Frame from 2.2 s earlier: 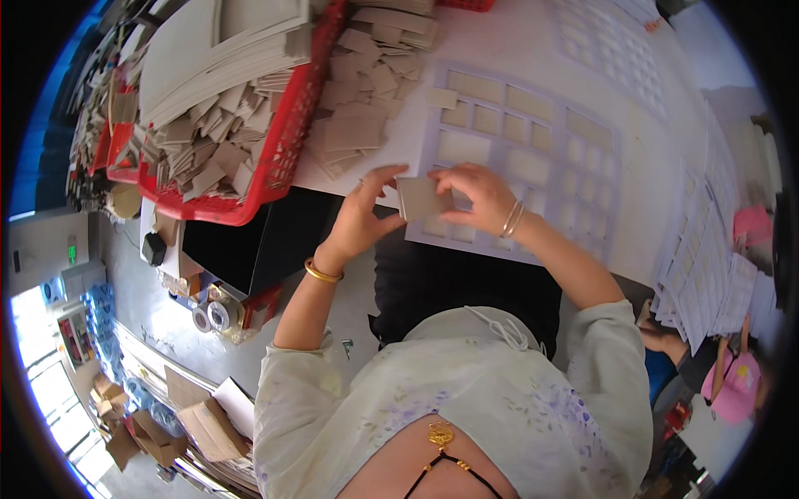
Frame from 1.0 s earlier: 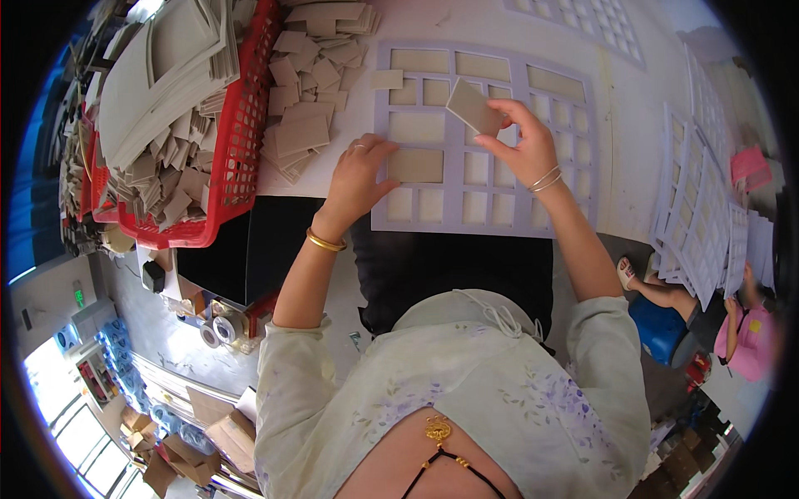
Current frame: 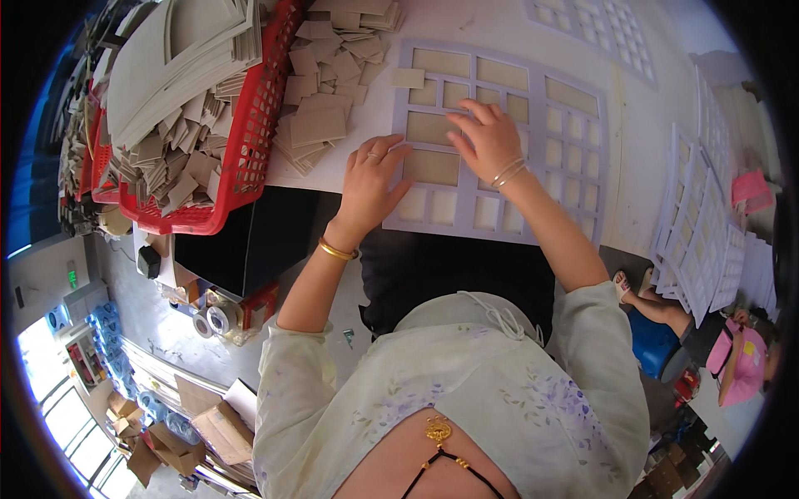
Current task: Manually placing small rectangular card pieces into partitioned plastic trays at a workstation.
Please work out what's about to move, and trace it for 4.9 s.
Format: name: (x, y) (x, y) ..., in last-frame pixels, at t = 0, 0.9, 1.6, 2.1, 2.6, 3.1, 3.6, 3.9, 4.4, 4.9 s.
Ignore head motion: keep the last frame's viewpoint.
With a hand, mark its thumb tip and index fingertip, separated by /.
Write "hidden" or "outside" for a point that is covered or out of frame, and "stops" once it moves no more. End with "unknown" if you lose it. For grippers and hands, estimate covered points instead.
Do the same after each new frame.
lavender partitioned plastic tray: (499, 135) (499, 135) (499, 135) (499, 135) (499, 135) (499, 135) (499, 135) (499, 135) (508, 147) (544, 140)
medium grey rectangular card: (431, 167) (431, 167) (431, 167) (431, 167) (431, 167) (431, 167) (431, 167) (431, 167) (431, 167) (496, 176)
medium grey rectangular card: (433, 128) (433, 128) (433, 128) (433, 128) (433, 128) (433, 128) (433, 128) (433, 128) (433, 128) (476, 134)
small grey card: (409, 79) (400, 77) (491, 156) (440, 210) (440, 209) (439, 207) (438, 205) (438, 205) (438, 205) (509, 209)
small grey card: hidden hidden hidden (405, 206) (409, 205) (408, 205) (408, 202) (408, 202) (408, 202) (480, 215)
left hand: (405, 182)/(408, 149) (356, 79)/(352, 67) (348, 67)/(343, 64) (396, 194)/(400, 185) (407, 191)/(411, 186) (396, 206)/(403, 197) (402, 232)/(412, 211) (401, 231)/(413, 210) (389, 210)/(379, 185) (441, 225)/(442, 207)
right hand: (457, 136)/(455, 121) (398, 82)/(398, 71) (496, 153)/(502, 145) (451, 203)/(449, 195) (450, 201)/(446, 194) (450, 210)/(451, 201) (448, 230)/(446, 214) (449, 233)/(445, 211) (585, 234)/(601, 228) (633, 203)/(628, 192)

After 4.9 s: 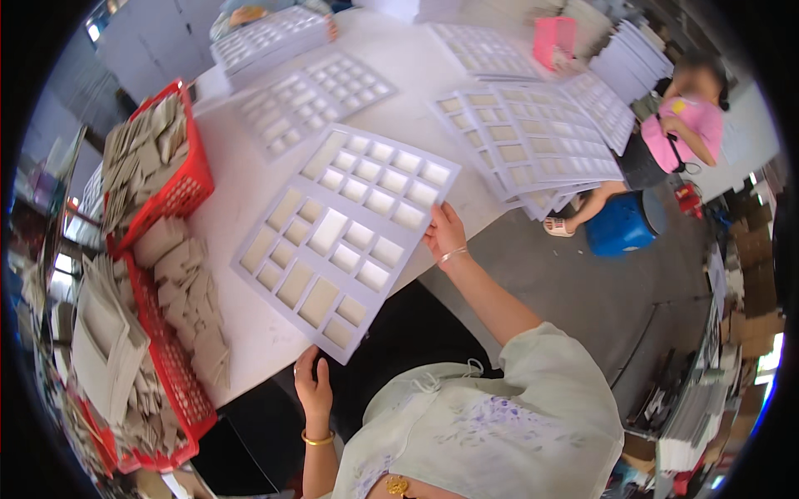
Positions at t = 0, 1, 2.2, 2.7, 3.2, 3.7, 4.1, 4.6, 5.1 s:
lavender partitioned plastic tray: (346, 235) (507, 131) stops
lavender partitioned plastic tray: (312, 100) (312, 100) (316, 230) (310, 261) (316, 259) (316, 259) (316, 259) (316, 259) (315, 266)
long grey card strip: hidden hidden hidden hidden hidden (171, 262) (193, 233) (332, 174) (322, 182)
left hand: (321, 360)/(314, 348) (297, 252)/(277, 232) (292, 338)/(268, 336) (279, 372)/(251, 367) (174, 399)/(154, 400) (175, 387)/(153, 384) (174, 389)/(155, 385) (277, 363)/(241, 343) (303, 370)/(257, 344)
right hand: (438, 201)/(432, 196) (425, 102)/(439, 85) (455, 219)/(458, 204) (443, 236)/(439, 211) (284, 212)/(278, 201) (198, 262)/(197, 233) (234, 222)/(223, 197) (371, 167)/(359, 147) (360, 178)/(349, 163)

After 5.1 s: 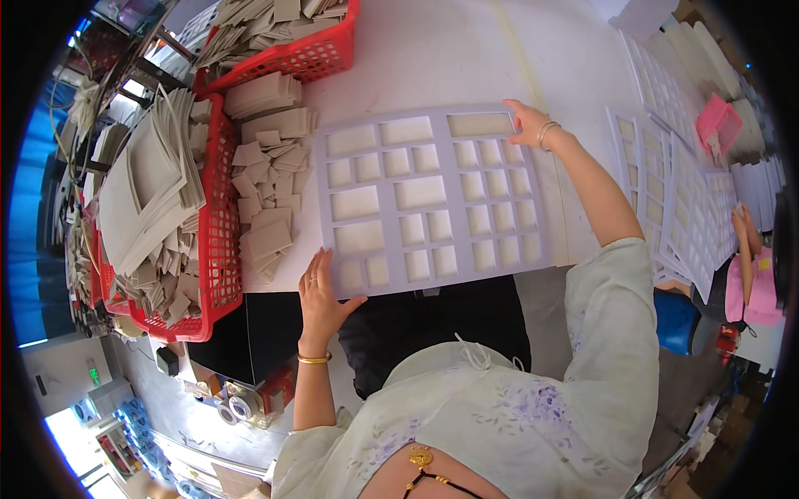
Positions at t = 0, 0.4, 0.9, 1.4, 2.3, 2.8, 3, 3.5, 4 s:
grey rectangular card: hidden hidden hidden (297, 6) (320, 146) (343, 130) (344, 135) (351, 143) (351, 142)
grey rectangular card: hidden hidden hidden (293, 4) (327, 137) (369, 106) (415, 93) (435, 111) (410, 132)
left hand: (362, 298)/(329, 252) (361, 296)/(327, 252) (364, 293)/(327, 251) (360, 281)/(336, 250) (309, 189)/(291, 172) (314, 133)/(313, 121) (317, 138)/(314, 126) (329, 143)/(324, 130) (328, 158)/(336, 152)
right hand: (512, 139)/(507, 118) (499, 140)/(494, 136) (397, 24)/(400, 22) outside (344, 108)/(345, 97) (395, 96)/(397, 100) (436, 85)/(437, 89) (453, 103)/(456, 101) (429, 124)/(431, 115)

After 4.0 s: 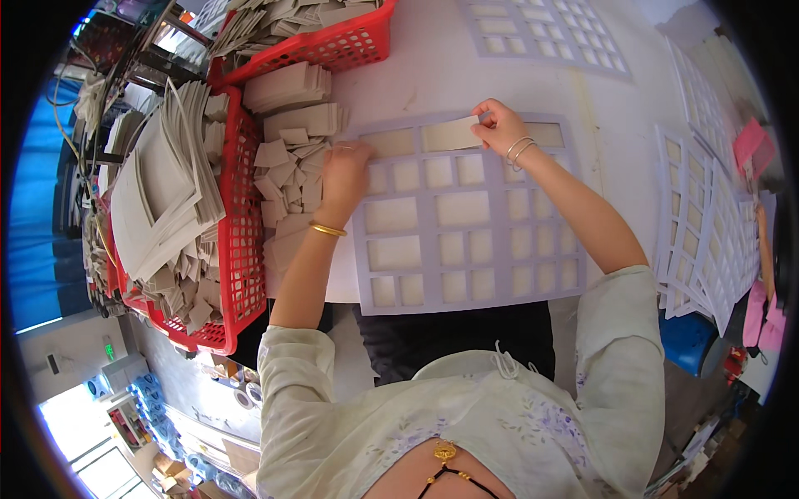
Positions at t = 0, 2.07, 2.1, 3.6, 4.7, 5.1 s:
small grey card: hidden hidden hidden (368, 203) (376, 178) (376, 179)
small grey card: hidden hidden hidden (381, 189) (410, 168) (411, 173)
left hand: (361, 160)/(370, 153) (210, 308)/(201, 298) (210, 309)/(201, 299) (355, 211)/(349, 187) (362, 172)/(361, 166) (365, 172)/(365, 167)
right hand: (474, 128)/(476, 118) (250, 258)/(243, 258) (252, 261)/(247, 261) (392, 173)/(385, 176) (419, 156)/(412, 151) (417, 161)/(409, 158)

